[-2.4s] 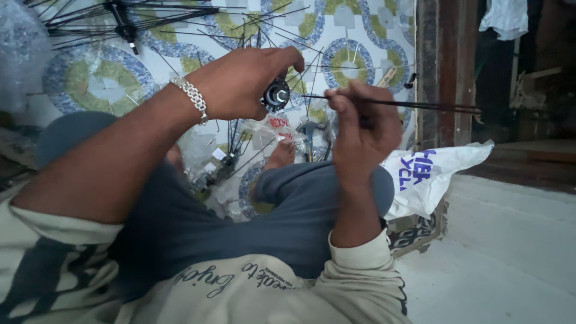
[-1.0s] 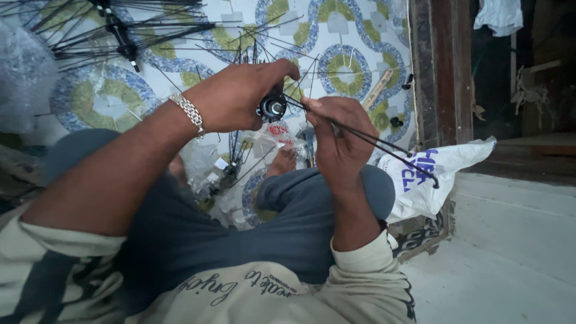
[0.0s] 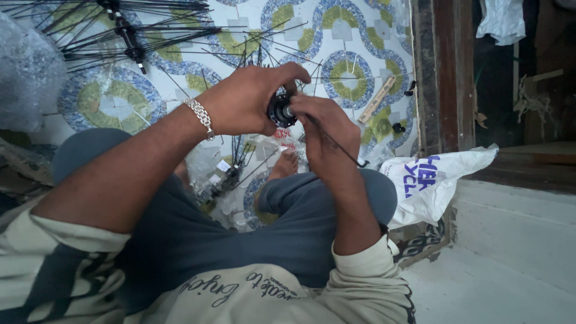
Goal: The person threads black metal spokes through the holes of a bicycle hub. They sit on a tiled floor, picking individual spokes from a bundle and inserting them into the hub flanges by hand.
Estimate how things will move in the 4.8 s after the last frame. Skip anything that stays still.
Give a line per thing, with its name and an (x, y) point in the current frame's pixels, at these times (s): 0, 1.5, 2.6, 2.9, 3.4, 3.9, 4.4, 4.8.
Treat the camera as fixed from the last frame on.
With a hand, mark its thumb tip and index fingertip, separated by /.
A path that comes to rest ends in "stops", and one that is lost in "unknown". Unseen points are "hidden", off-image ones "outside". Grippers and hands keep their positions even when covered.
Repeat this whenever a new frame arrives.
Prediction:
black bicycle hub: (283, 109) (284, 112) (195, 99) (187, 106) (214, 101) (234, 85) (248, 85) (241, 81)
small bunch of black spokes: (331, 140) (314, 113) hidden hidden hidden hidden hidden hidden
small bunch of black spokes: hidden hidden (267, 100) (257, 99) (272, 96) (340, 60) (422, 173) (400, 207)
left hand: (275, 133)/(306, 78) (277, 137)/(316, 62) (199, 114)/(187, 75) (193, 129)/(185, 88) (218, 115)/(211, 78) (237, 109)/(228, 74) (254, 106)/(255, 73) (246, 103)/(243, 71)
right hand: (304, 111)/(300, 105) (305, 121)/(331, 78) (265, 105)/(272, 98) (253, 102)/(262, 109) (265, 94)/(264, 93) (333, 62)/(334, 49) (430, 171)/(433, 151) (396, 202)/(401, 185)

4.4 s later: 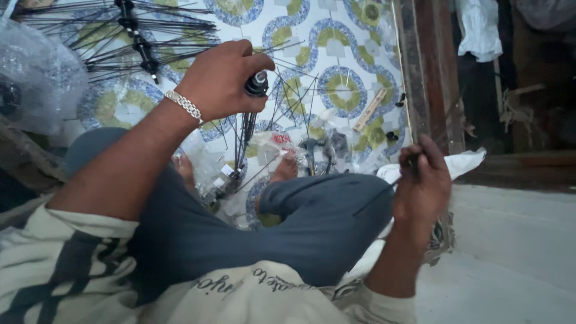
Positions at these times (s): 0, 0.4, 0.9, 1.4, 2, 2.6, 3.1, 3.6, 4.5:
black bicycle hub: (256, 83) (249, 81) (244, 80) (254, 89) (263, 105) (265, 103) (278, 115) (282, 113) (282, 123)
small bunch of black spokes: (414, 162) (396, 199) (457, 213) (433, 232) (360, 131) (345, 128) (310, 108) (362, 133) (324, 116)
left hand: (261, 101)/(263, 72) (253, 102)/(251, 73) (253, 101)/(251, 84) (251, 111)/(259, 78) (255, 123)/(271, 91) (259, 123)/(272, 88) (274, 131)/(282, 102) (276, 131)/(286, 98) (272, 137)/(287, 110)
right hand: (421, 160)/(422, 141) (392, 195)/(396, 178) (494, 236)/(464, 214) (418, 214)/(400, 209) (348, 119)/(339, 113) (330, 122)/(324, 118) (293, 110)/(300, 110) (349, 106)/(342, 109) (307, 121)/(309, 120)

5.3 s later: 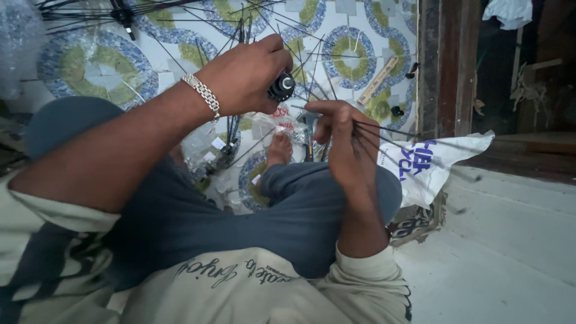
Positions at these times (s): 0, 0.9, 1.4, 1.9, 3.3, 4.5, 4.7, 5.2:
black bicycle hub: (282, 86) (285, 87) (290, 111) (287, 97) (288, 59) (273, 34) (267, 25) (273, 55)
small bunch of black spokes: (369, 131) (361, 126) (345, 102) (342, 86) (343, 95) (392, 92) (406, 95) (301, 60)
left hand: (270, 109)/(282, 69) (273, 109)/(286, 67) (280, 128)/(291, 94) (277, 114)/(284, 81) (292, 86)/(288, 41) (283, 66)/(267, 19) (272, 56)/(260, 9) (273, 88)/(278, 39)
right hand: (343, 105)/(313, 109) (333, 104)/(318, 133) (302, 96)/(304, 120) (309, 101)/(307, 99) (329, 87)/(332, 89) (392, 88)/(373, 96) (398, 91)/(377, 99) (268, 102)/(285, 46)

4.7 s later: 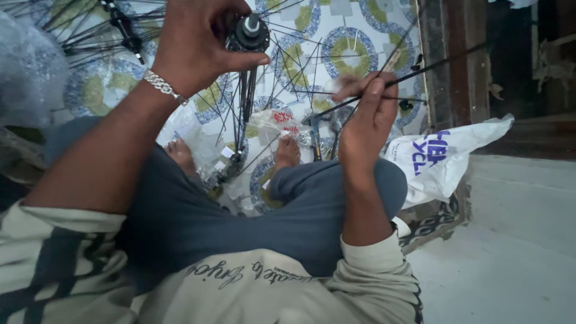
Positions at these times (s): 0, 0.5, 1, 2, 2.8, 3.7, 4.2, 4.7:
black bicycle hub: (248, 34) (252, 60) (230, 79) outside outside (180, 36) (197, 17) outside
small bunch of black spokes: (387, 83) (286, 62) (239, 59) hidden hidden (300, 79) (417, 115) (448, 152)
left hand: (258, 62)/(240, 21) (256, 91)/(254, 44) (241, 120)/(241, 72) (277, 76)/outside (356, 35)/(429, 26) outside unknown
right hand: (379, 80)/(360, 89) (260, 106)/(269, 51) (231, 116)/(230, 67) (333, 25)/(357, 9) outside (303, 61)/(284, 64) (455, 89)/(424, 99) (459, 151)/(456, 138)

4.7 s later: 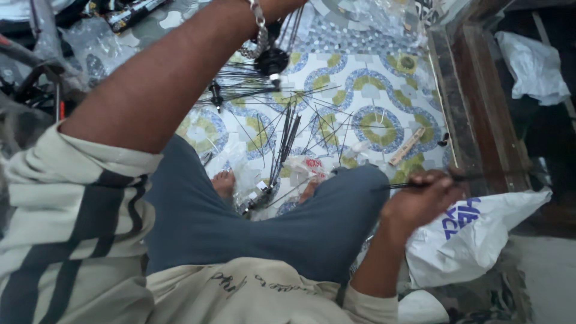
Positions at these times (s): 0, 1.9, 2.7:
black bicycle hub: (271, 61) (266, 108) (265, 111)
small bunch of black spokes: (445, 181) (324, 91) (296, 96)
left hand: outside/(282, 9) (233, 41)/(233, 49) (230, 42)/(229, 50)
right hand: (452, 176)/(453, 170) (306, 95)/(316, 84) (295, 100)/(293, 90)

